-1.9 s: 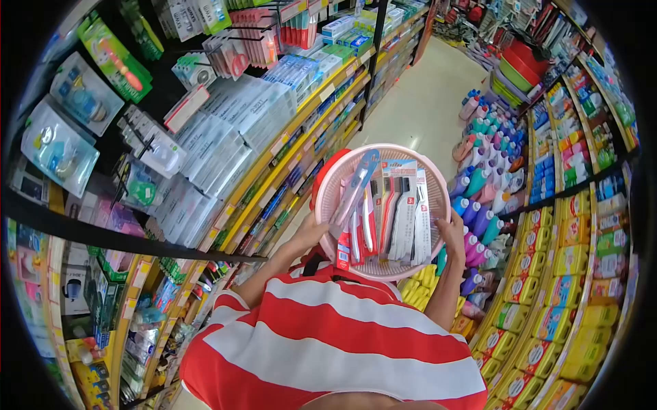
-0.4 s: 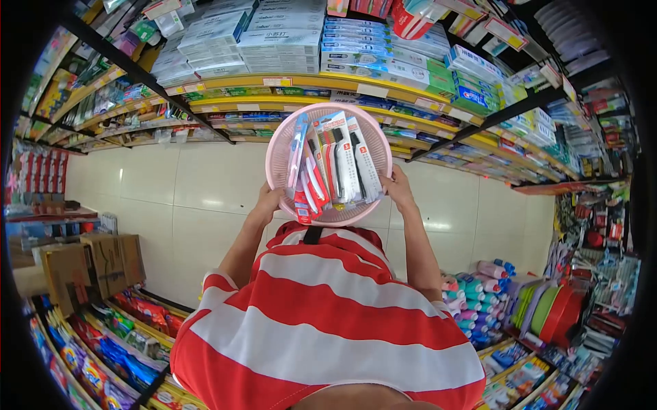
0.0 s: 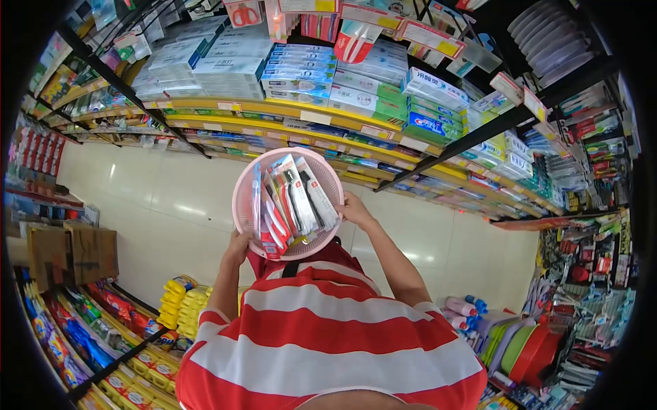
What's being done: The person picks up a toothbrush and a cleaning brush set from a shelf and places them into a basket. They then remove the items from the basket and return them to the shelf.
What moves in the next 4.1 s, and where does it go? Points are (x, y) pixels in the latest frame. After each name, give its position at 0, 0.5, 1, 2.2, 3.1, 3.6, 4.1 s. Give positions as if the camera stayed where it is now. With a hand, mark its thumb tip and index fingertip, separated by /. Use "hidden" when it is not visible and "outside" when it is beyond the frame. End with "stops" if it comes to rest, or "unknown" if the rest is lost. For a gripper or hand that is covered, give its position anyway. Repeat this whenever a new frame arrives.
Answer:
pink round plastic basket: (287, 204) (286, 211) (261, 197) (267, 187) stops
blue children's toothbrush pack: (257, 197) (260, 219) (248, 212) (244, 206) (335, 125) (407, 108) (414, 108)
pink Colgate toothbrush pack (orange brush): (271, 228) (285, 239) (272, 217) (265, 211) stops
pink Colgate toothbrush pack (green brush): (279, 219) (289, 229) (274, 209) hidden hidden hidden hidden
three-pack of yellow, red and black toothbrushes: (284, 204) (285, 214) (265, 200) stops
left hand: (253, 234)/(253, 224) (270, 248)/(265, 240) (266, 231)/(257, 228) (262, 211)/(259, 215) (349, 153)/(324, 138) (392, 133)/(388, 126) (401, 140)/(399, 142)
right hand: (335, 206)/(336, 197) (338, 213)/(335, 204) (346, 204)/(345, 201) (361, 185)/(358, 183) (361, 136)/(354, 127) (414, 115)/(409, 111) (424, 118)/(420, 112)

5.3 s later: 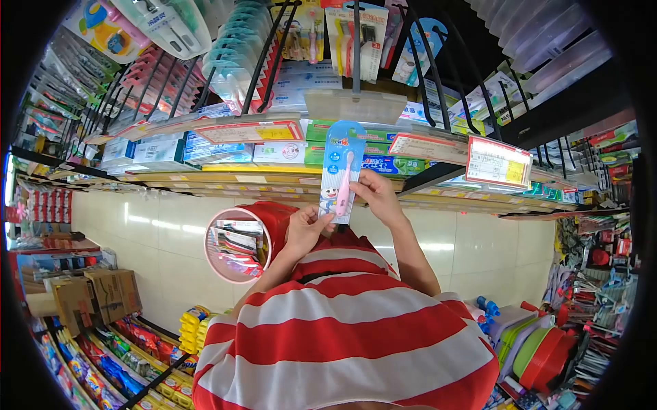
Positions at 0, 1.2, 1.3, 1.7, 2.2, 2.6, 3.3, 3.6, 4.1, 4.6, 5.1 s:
blue children's toothbrush pack: (342, 171) (419, 145) (420, 146) (435, 126) (441, 95) (424, 62) (420, 59) (419, 54) (423, 54) stops
left hand: (330, 216)/(329, 215) (388, 187)/(385, 187) (393, 188)/(389, 188) (409, 177)/(403, 177) (409, 147)/(412, 141) (414, 102)/(403, 105) (398, 93)/(394, 91) (402, 100)/(393, 86) (281, 195)/(276, 188) (248, 256)/(251, 261) (246, 255)/(251, 262)
right hand: (352, 185)/(348, 177) (424, 155)/(434, 141) (426, 156)/(438, 141) (437, 152)/(438, 147) (425, 134)/(433, 118) (406, 113)/(437, 90) (401, 97)/(431, 80) (398, 98)/(422, 80) (369, 162)/(374, 140) (290, 237)/(281, 230) (279, 245)/(272, 240)

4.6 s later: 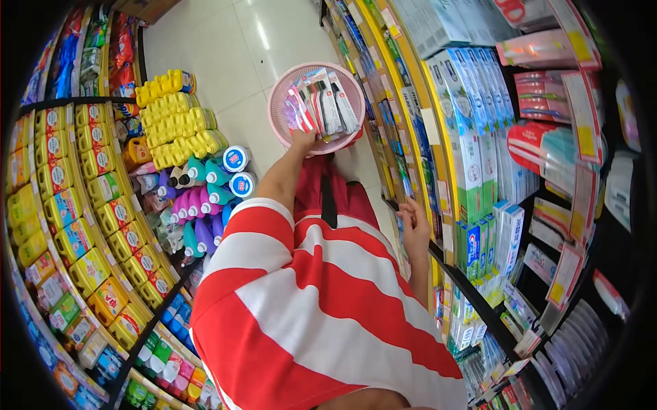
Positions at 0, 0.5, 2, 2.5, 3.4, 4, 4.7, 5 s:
pink Colgate toothbrush pack (orange brush): (300, 111) (298, 110) (485, 238) (522, 321) (533, 337) (536, 332) (539, 334) (539, 328)
left hand: (316, 129)/(309, 134) (316, 127)/(308, 134) (411, 216)/(417, 203) (475, 260)/(491, 246) (480, 273)/(484, 270) (482, 273)/(484, 270) (490, 266)/(491, 265) (497, 262)/(501, 259)
right hand: (407, 214)/(409, 199) (395, 206)/(394, 194) (427, 216)/(439, 201) (482, 265)/(487, 259) (507, 286)/(510, 281) (507, 287)/(508, 283) (514, 290)/(512, 289) (515, 280)/(510, 279)

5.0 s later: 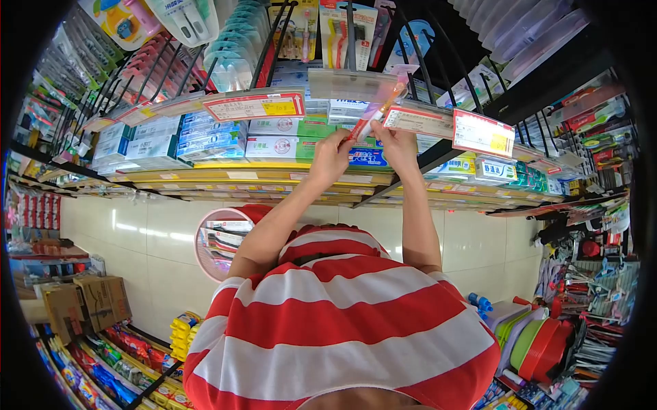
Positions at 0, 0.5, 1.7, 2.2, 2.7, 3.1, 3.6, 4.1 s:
pink Colgate toothbrush pack (orange brush): (382, 105) (378, 112) (398, 126) (403, 102) (396, 48) (390, 38) (387, 34) (381, 36)
left hand: (352, 143)/(351, 138) (350, 156)/(349, 152) (368, 205)/(369, 196) (379, 185)/(379, 179) (369, 121)/(363, 104) (375, 91)/(369, 78) (381, 79)/(372, 72) (376, 77)/(365, 69)
right hand: (372, 122)/(375, 127) (370, 134)/(370, 132) (385, 171)/(398, 144) (388, 162)/(393, 157) (376, 89)/(384, 76) (376, 67)/(386, 59) (373, 86)/(387, 73) (379, 103)/(391, 90)

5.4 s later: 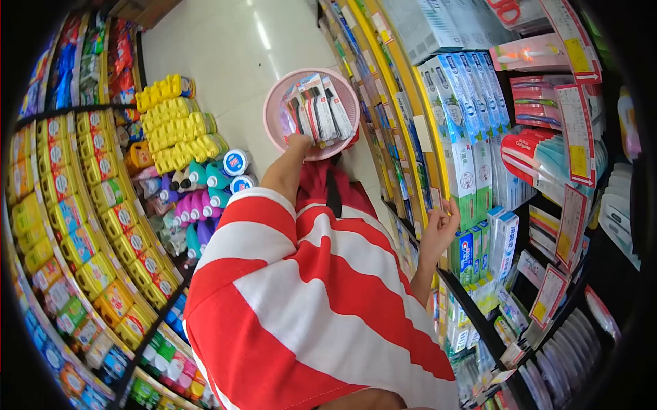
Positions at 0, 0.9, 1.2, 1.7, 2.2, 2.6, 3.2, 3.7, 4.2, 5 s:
pink Colgate toothbrush pack (green brush): (293, 121) (310, 152) (317, 164) (485, 238) (513, 297) (509, 334) (518, 337) (544, 313) (554, 288) hidden
left hand: (312, 136)/(301, 139) (309, 144)/(307, 145) (310, 150)/(307, 151) (420, 220)/(423, 199) (453, 257)/(466, 243) (459, 285)/(473, 273) (465, 296)/(478, 284) (503, 277)/(514, 270) (526, 261)/(534, 252) (470, 223)/(482, 218)
right hand: (436, 211)/(450, 199) (431, 217)/(440, 204) (432, 222)/(437, 212) (446, 223)/(459, 208) (487, 265)/(497, 262) (484, 307)/(491, 307) (494, 311)/(498, 310) (527, 284)/(528, 281) (544, 267)/(544, 267) (515, 272)/(521, 274)

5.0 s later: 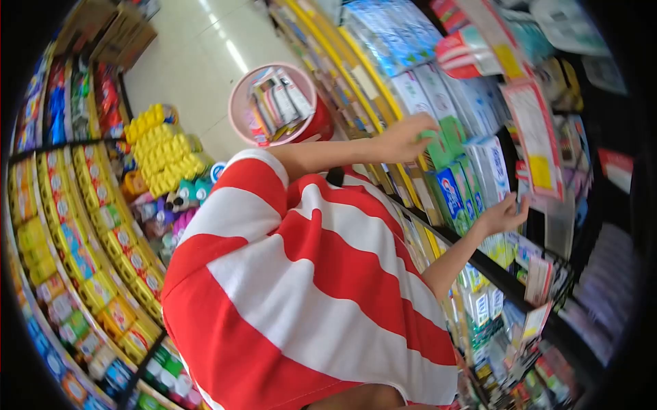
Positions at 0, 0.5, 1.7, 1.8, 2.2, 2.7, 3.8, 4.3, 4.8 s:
three-pack of yellow, red and black toothbrushes: (264, 109) (264, 109) (307, 88) (336, 98) (429, 142) (480, 199) (487, 185) (483, 179) (480, 196)
left hand: (429, 141)/(439, 130) (261, 138)/(252, 143) (284, 129)/(287, 126) (297, 132)/(302, 126) (363, 160)/(363, 154) (434, 192)/(451, 169) (446, 182)/(451, 170) (448, 184)/(453, 173) (527, 182)/(532, 163)
right hand: (513, 195)/(522, 197) (436, 161)/(449, 152) (351, 132)/(361, 113) (341, 134)/(365, 104) (407, 149)/(430, 138) (470, 215)/(481, 206) (491, 223)/(490, 215) (490, 219)/(493, 214) (482, 227)/(485, 218)

